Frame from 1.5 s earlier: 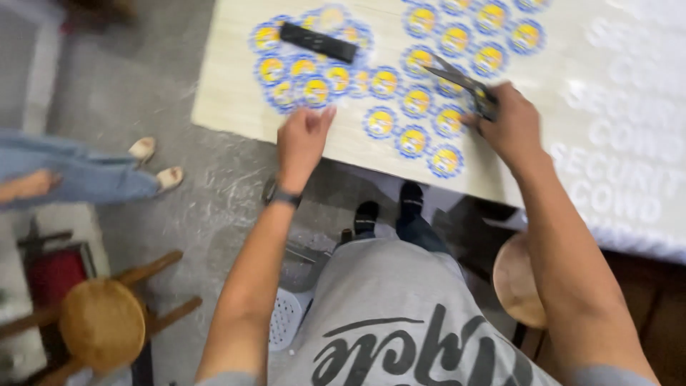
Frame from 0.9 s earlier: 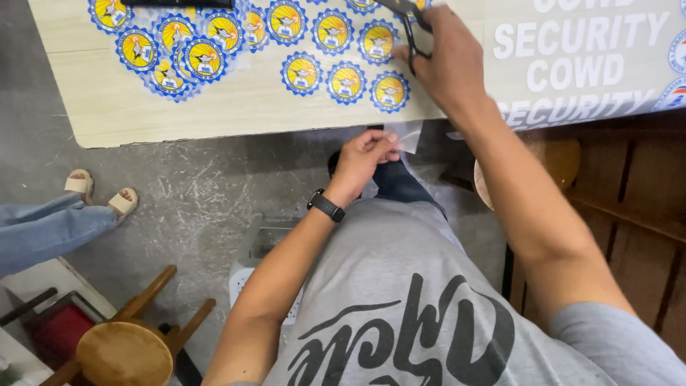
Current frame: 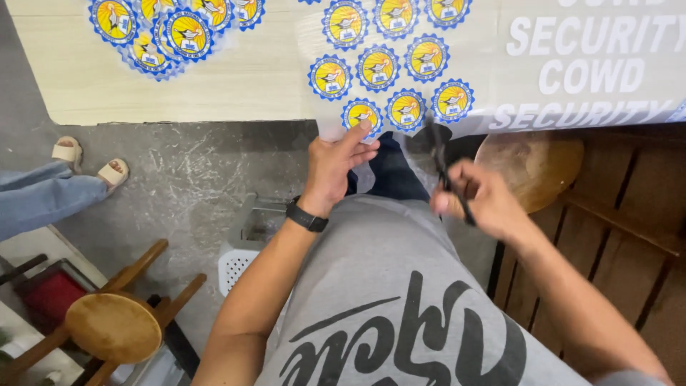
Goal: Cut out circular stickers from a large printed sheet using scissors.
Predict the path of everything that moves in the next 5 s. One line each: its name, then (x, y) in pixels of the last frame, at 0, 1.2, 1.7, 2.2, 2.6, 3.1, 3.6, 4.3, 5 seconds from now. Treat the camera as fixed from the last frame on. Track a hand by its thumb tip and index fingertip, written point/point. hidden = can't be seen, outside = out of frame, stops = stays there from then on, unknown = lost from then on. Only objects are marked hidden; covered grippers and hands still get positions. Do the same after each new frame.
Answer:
black scissors: (443, 169) (390, 145) (389, 143) (389, 141) (399, 139) (416, 110) (413, 101) (403, 75) (379, 87)
large printed sticker sheet: (394, 59) (405, 26) (407, 32) (405, 35) (396, 36) (391, 31) (393, 27) (385, 32) (387, 27)
round blue and yellow sticker: (361, 118) (351, 91) (352, 94) (352, 100) (350, 105) (349, 107) (349, 115) (352, 121) (354, 130)
left hand: (372, 120)/(364, 127) (383, 93)/(371, 102) (385, 94)/(373, 106) (384, 104)/(371, 113) (373, 106)/(364, 112) (359, 101)/(358, 113) (361, 108)/(359, 119) (342, 110)/(344, 119) (349, 116)/(349, 120)
right hand: (427, 205)/(438, 185) (380, 170)/(387, 181) (378, 173)/(388, 183) (377, 171)/(387, 180) (399, 170)/(412, 174) (425, 136)/(444, 134) (431, 126)/(444, 117) (430, 89)/(436, 73) (411, 103)/(416, 84)

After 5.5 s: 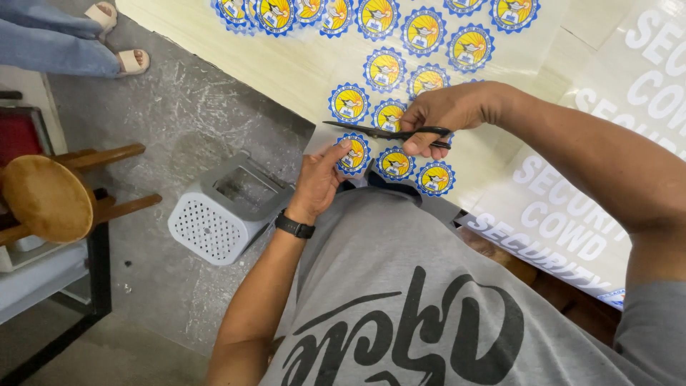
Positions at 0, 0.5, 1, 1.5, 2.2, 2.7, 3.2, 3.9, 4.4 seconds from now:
black scissors: (388, 134) (381, 135) (366, 106) (448, 77) (427, 115) (440, 110) (443, 105) (440, 95) (445, 100)
large printed sticker sheet: (429, 86) (415, 86) (423, 84) stops
round blue and yellow sticker: (352, 153) (352, 155) (362, 165) (385, 73) (419, 36) (428, 49) (315, 18) outside hidden
left hand: (351, 141)/(353, 145) (350, 140)/(354, 144) (376, 163)/(369, 149) (397, 78)/(378, 83) (426, 39)/(380, 42) (439, 55)/(425, 60) (327, 19)/outside outside outside
right hand: (403, 159)/(415, 152) (396, 161)/(407, 149) (372, 152)/(386, 133) (415, 117)/(439, 119) (395, 138)/(420, 153) (407, 135)/(428, 149) (426, 130)/(459, 124) (427, 123)/(460, 103) (423, 125)/(463, 113)

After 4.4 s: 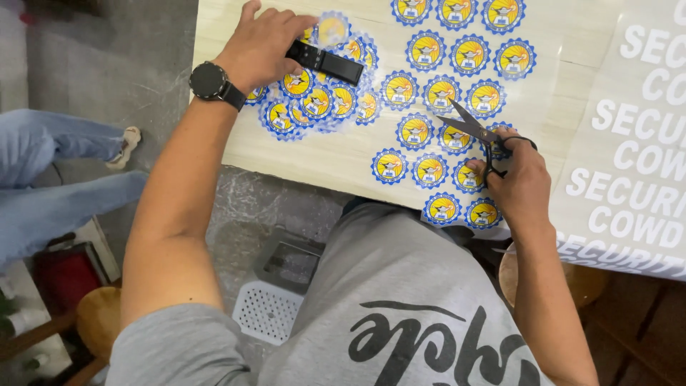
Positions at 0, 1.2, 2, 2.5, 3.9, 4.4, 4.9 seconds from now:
black scissors: (485, 136) (488, 118) (482, 234) (453, 241) (452, 219) (481, 220) (485, 201)
large printed sticker sheet: (459, 107) (456, 130) (448, 143) (454, 143) (450, 142) (437, 131) (447, 133)
black remote control: (316, 60) (301, 112) stops
round blue and yellow sticker: (442, 209) (442, 209) (438, 203) (446, 191) (450, 198) (433, 194) (442, 200)
left hand: (298, 70)/(314, 22) (423, 221)/(415, 224) (434, 190)/(424, 194) (445, 178)/(435, 176) (447, 185)/(435, 182) (431, 178)/(417, 178) (433, 184)/(418, 191)
right hand: (472, 164)/(505, 143) (468, 146)/(504, 130) (471, 271)/(478, 261) (437, 258)/(441, 269) (433, 240)/(439, 250) (482, 239)/(493, 251) (494, 224)/(512, 227)

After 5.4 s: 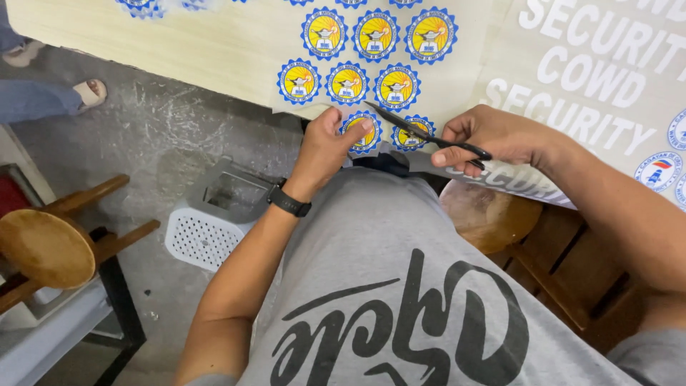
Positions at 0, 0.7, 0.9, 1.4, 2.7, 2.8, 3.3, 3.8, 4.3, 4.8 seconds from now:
black scissors: (424, 135) (420, 130) (420, 130) (410, 141) (397, 135) (409, 138) (407, 53) (411, 57) (413, 69) (409, 61)
large printed sticker sheet: (386, 59) (381, 72) (386, 75) (390, 81) (398, 85) (393, 79) (381, 55) (381, 55) (381, 55) (367, 73)
round blue and yellow sticker: (360, 132) (349, 148) (346, 150) (345, 151) (348, 165) (342, 162) (232, 38) hidden hidden hidden
left hand: (367, 121)/(346, 131) (348, 142)/(340, 106) (345, 145)/(339, 105) (346, 149)/(342, 104) (351, 162)/(355, 114) (345, 160)/(346, 108) (234, 40)/outside outside outside (362, 168)/(338, 196)
right hand: (431, 166)/(447, 161) (447, 156)/(460, 148) (448, 157)/(463, 148) (432, 175)/(451, 163) (418, 169)/(441, 148) (431, 172)/(455, 146) (398, 90)/(434, 66) (397, 92)/(433, 64) (408, 103)/(438, 82) (398, 72)/(430, 57)

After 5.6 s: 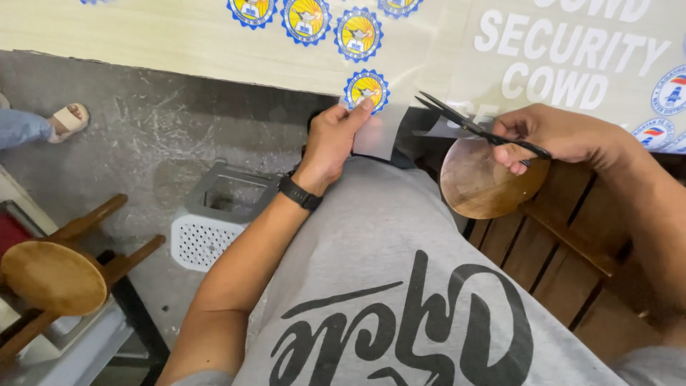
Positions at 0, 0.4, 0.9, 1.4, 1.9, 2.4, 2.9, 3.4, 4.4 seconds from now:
black scissors: (477, 129) (458, 112) (460, 110) (458, 110) (453, 110) (450, 112) (438, 101) (432, 93) outside
large printed sticker sheet: (348, 27) outside (347, 20) (358, 30) (360, 36) (363, 47) (363, 44) (363, 40) (400, 18)
round blue and yellow sticker: (367, 92) (364, 96) (366, 98) (366, 95) (365, 101) (366, 111) (363, 112) (366, 115) (319, 64)
left hand: (370, 101)/(365, 115) (370, 106)/(369, 110) (374, 99)/(371, 105) (381, 97)/(383, 107) (383, 106)/(382, 116) (374, 110)/(381, 120) (372, 110)/(382, 120) (375, 114)/(385, 122) (341, 74)/(333, 59)
right hand: (493, 156)/(501, 159) (468, 146)/(488, 142) (473, 144)/(495, 143) (481, 148)/(486, 140) (478, 145)/(488, 137) (478, 145)/(490, 137) (473, 135)/(485, 123) (469, 125)/(488, 104) (421, 57)/(438, 30)

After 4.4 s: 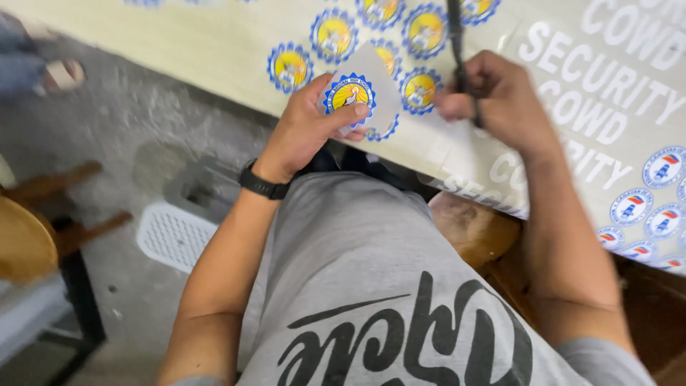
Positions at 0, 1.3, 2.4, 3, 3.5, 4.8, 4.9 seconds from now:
black scissors: (458, 48) (468, 130) (445, 104) (456, 92) (463, 153) (439, 123) (439, 123)
round blue and yellow sticker: (349, 99) (466, 60) (446, 45) (443, 54) (428, 63) (422, 84) (421, 85)
left hand: (367, 111)/(360, 93) (484, 68)/(487, 62) (457, 34)/(425, 49) (452, 47)/(438, 44) (444, 46)/(426, 61) (438, 65)/(424, 83) (436, 65)/(421, 83)
right hand: (442, 112)/(463, 92) (447, 151)/(443, 150) (408, 135)/(423, 135) (413, 128)/(425, 134) (442, 202)/(453, 184) (420, 179)/(437, 165) (419, 179)/(437, 166)

